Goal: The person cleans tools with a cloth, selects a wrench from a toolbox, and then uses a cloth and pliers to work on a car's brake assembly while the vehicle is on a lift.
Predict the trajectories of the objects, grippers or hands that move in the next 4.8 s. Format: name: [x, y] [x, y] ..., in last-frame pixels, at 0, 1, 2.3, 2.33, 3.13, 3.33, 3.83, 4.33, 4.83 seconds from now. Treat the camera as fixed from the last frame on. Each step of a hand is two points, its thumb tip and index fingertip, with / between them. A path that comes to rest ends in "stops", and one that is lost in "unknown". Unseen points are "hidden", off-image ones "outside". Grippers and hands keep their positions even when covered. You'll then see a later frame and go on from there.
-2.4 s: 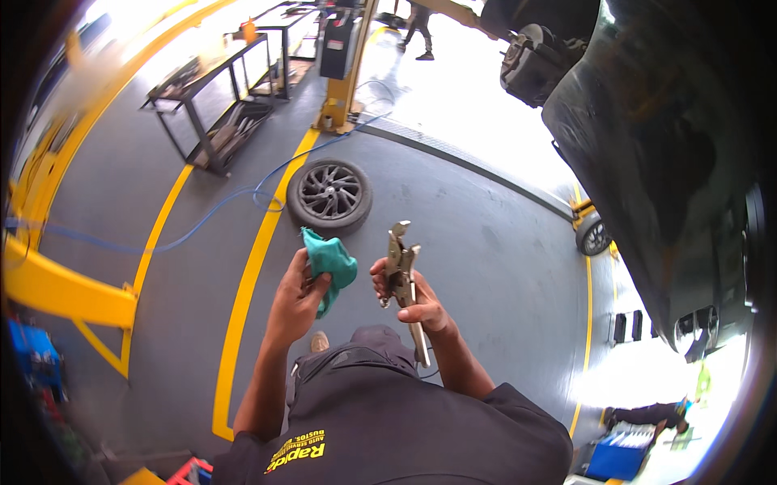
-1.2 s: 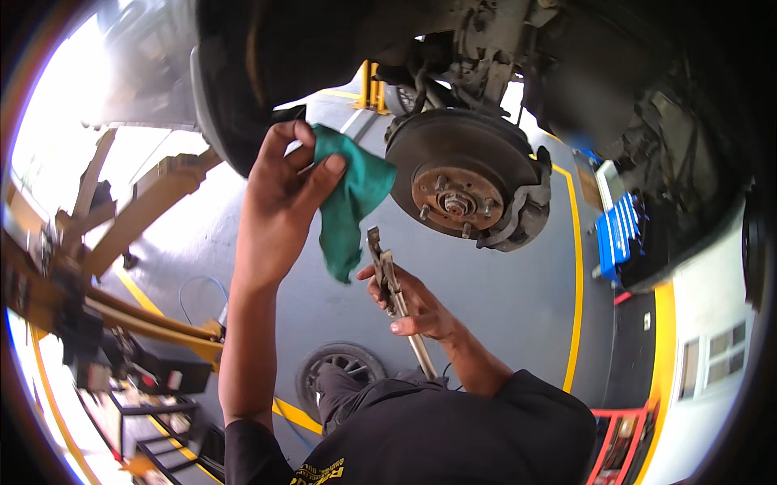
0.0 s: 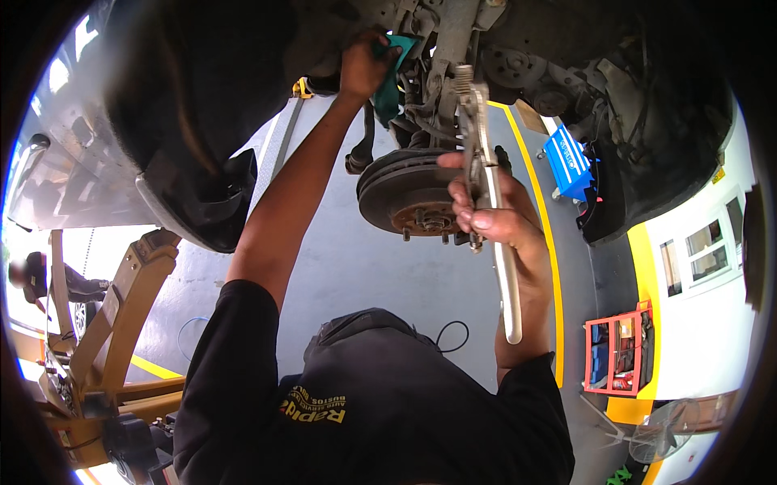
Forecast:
teal cloth rag: [390, 80] [395, 91] [386, 71] [387, 73] [345, 143] [357, 163] [383, 89] [406, 71] [422, 67]
silver locking pliers: [488, 188] [451, 123] [500, 118] [503, 123] [421, 147] [405, 148] [477, 135] [473, 136] [481, 141]
left hand: [397, 49]/[385, 43] [419, 68]/[422, 54] [390, 40]/[395, 33] [393, 43]/[397, 38] [339, 123]/[348, 126] [352, 139]/[354, 141] [378, 69]/[375, 59] [400, 69]/[415, 61] [416, 64]/[410, 56]
right hand: [477, 221]/[446, 163] [443, 136]/[488, 85] [478, 140]/[494, 112] [480, 138]/[492, 113] [368, 150]/[389, 145] [364, 160]/[385, 154] [443, 130]/[449, 120] [440, 137]/[447, 130] [445, 136]/[453, 130]

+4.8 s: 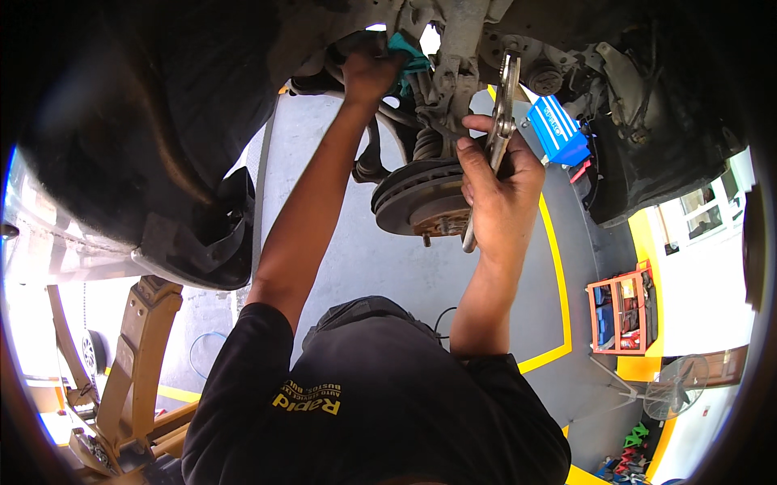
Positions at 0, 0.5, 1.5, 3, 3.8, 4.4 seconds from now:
teal cloth rag: [408, 55] [363, 50] [367, 62] [373, 62] stops
silver locking pliers: [498, 143] [502, 192] [429, 187] [334, 99] stops
left hand: [401, 52]/[393, 44] [362, 52]/[360, 43] [366, 51]/[358, 55] [366, 47]/[358, 51] [376, 61]/[370, 56] [362, 44]/[362, 53]
right hand: [459, 141]/[466, 132] [484, 218]/[477, 177] [429, 154]/[384, 146] [323, 89]/[327, 82] [319, 103]/[328, 88] [324, 98]/[329, 83]

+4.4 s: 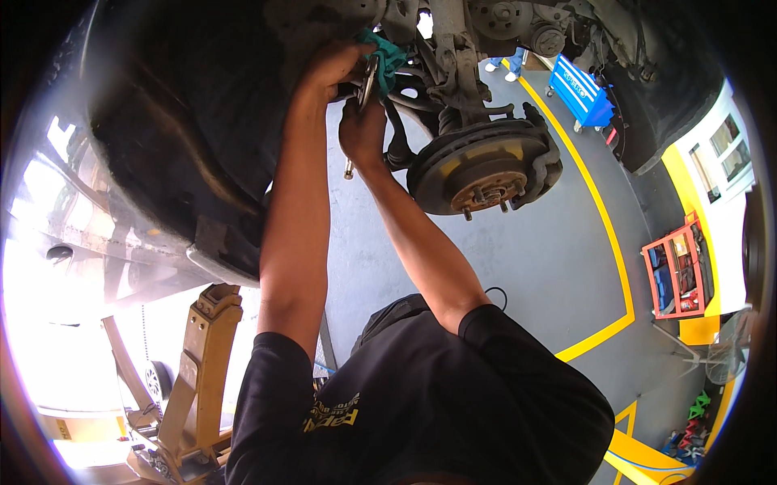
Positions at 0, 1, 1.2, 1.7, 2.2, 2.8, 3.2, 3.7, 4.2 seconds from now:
silver locking pliers: [363, 103] [366, 103] [366, 102] [363, 103] [367, 110] [381, 111] [375, 114] stops
left hand: [374, 46]/[376, 54] [374, 48]/[375, 57] [374, 46]/[373, 58] [373, 49]/[375, 57] [342, 172]/[352, 170] [351, 165]/[369, 188] [352, 166]/[369, 182] [352, 163]/[374, 174] [359, 162]/[363, 180]
right hand: [352, 100]/[353, 86] [346, 92]/[355, 91] [347, 98]/[353, 96] [345, 93]/[352, 90] [346, 96]/[357, 102] stops

